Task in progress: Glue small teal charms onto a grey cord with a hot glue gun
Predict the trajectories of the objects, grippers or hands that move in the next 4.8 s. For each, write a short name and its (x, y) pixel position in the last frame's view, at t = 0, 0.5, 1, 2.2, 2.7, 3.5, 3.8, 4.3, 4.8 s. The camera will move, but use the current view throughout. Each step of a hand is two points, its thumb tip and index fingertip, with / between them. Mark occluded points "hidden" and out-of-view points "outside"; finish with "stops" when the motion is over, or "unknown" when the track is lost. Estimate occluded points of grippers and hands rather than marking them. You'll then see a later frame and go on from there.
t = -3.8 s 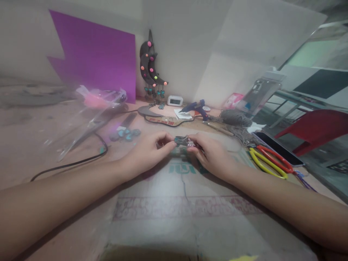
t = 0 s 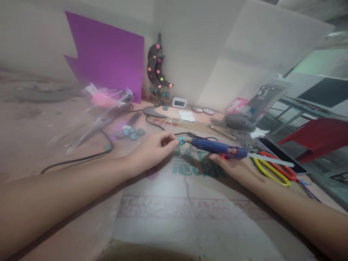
blue hot glue gun: (217, 148) (217, 148) (217, 148) hidden (220, 146) (205, 105) (201, 108) stops

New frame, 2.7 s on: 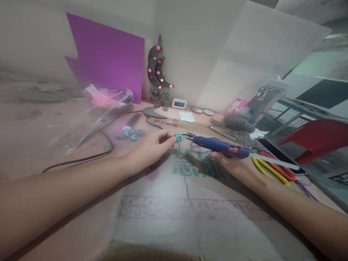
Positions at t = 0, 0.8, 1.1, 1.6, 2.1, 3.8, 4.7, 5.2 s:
blue hot glue gun: (220, 147) (205, 107) (200, 109) stops
teal flower charm: (178, 138) (180, 139) (180, 140) (180, 141) (182, 142) (182, 143) (184, 145) (179, 141)
right hand: (210, 150)/(214, 155) (202, 112)/(203, 111) (199, 115)/(201, 115) (206, 129)/(201, 124) (201, 132)/(201, 135) (255, 106)/(252, 106) (193, 150)/(187, 147) (246, 106)/(237, 117)

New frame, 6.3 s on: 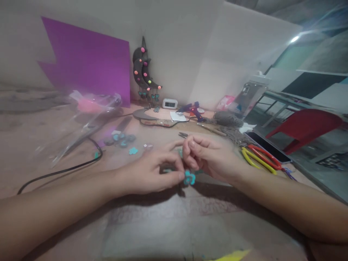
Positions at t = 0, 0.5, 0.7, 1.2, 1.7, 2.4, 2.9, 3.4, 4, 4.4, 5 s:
pink thread snips: (184, 135) (184, 135) (184, 135) (184, 135) (191, 138) (184, 142) (182, 142) (188, 137) (184, 136) stops
teal flower charm: (189, 178) (181, 169) (179, 154) (173, 144) (176, 147) (172, 146) (171, 145) (171, 142) (173, 138) (176, 142) (176, 146)
left hand: (184, 175)/(181, 181) (178, 165)/(174, 172) (174, 153)/(170, 160) (169, 144)/(168, 150) (171, 146)/(170, 153) (167, 146)/(167, 153) (167, 144)/(166, 151) (167, 142)/(165, 148) (168, 140)/(167, 146) (171, 145)/(170, 150) (172, 149)/(171, 141)
right hand: (191, 138)/(192, 152) (227, 93)/(226, 102) (246, 91)/(242, 95) (224, 115)/(221, 116) (195, 137)/(191, 136) (193, 146)/(184, 137) (192, 148)/(184, 139) (194, 142)/(186, 133) (184, 144)/(180, 144) (178, 149)/(178, 153) (179, 149)/(180, 153)

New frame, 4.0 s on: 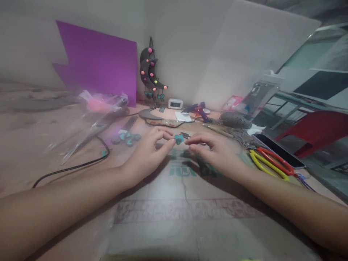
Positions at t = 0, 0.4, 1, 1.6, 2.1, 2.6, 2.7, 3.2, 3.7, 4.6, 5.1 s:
teal flower charm: (178, 138) (181, 143) (182, 147) (184, 149) (182, 149) (182, 151) (181, 151) (181, 150) (184, 144) (196, 131) (183, 141)
left hand: (174, 141)/(173, 146) (177, 146)/(175, 151) (178, 150)/(177, 142) (179, 152)/(181, 149) (178, 151)/(179, 140) (179, 149)/(176, 150) (180, 150)/(176, 151) (172, 139)/(177, 147) (165, 130)/(164, 134) (169, 135)/(166, 149) (182, 164)/(178, 166)
right hand: (189, 145)/(185, 144) (184, 150)/(184, 154) (185, 150)/(186, 154) (186, 153)/(187, 156) (185, 152)/(186, 155) (184, 153)/(185, 157) (184, 154)/(185, 158) (185, 153)/(185, 156) (186, 147)/(189, 151) (197, 134)/(199, 139) (204, 127)/(206, 133)

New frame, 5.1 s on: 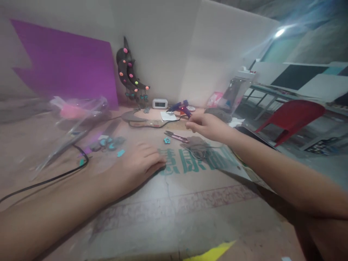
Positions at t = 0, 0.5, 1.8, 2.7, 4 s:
grey cord: (195, 151) (193, 152) (191, 153) (190, 157) (191, 159)
left hand: (164, 163)/(162, 166) (179, 159)/(177, 159) (180, 129)/(174, 140) (184, 154)/(184, 157) (189, 156)/(184, 166)
right hand: (185, 124)/(188, 131) (196, 162)/(200, 156) (198, 154)/(199, 157) (198, 151)/(197, 156) (195, 153)/(194, 156)

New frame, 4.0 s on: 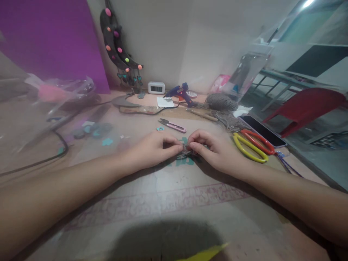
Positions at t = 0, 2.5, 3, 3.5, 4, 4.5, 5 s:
grey cord: (185, 151) hidden (188, 129) (128, 80) (145, 73) (160, 86) (159, 85)

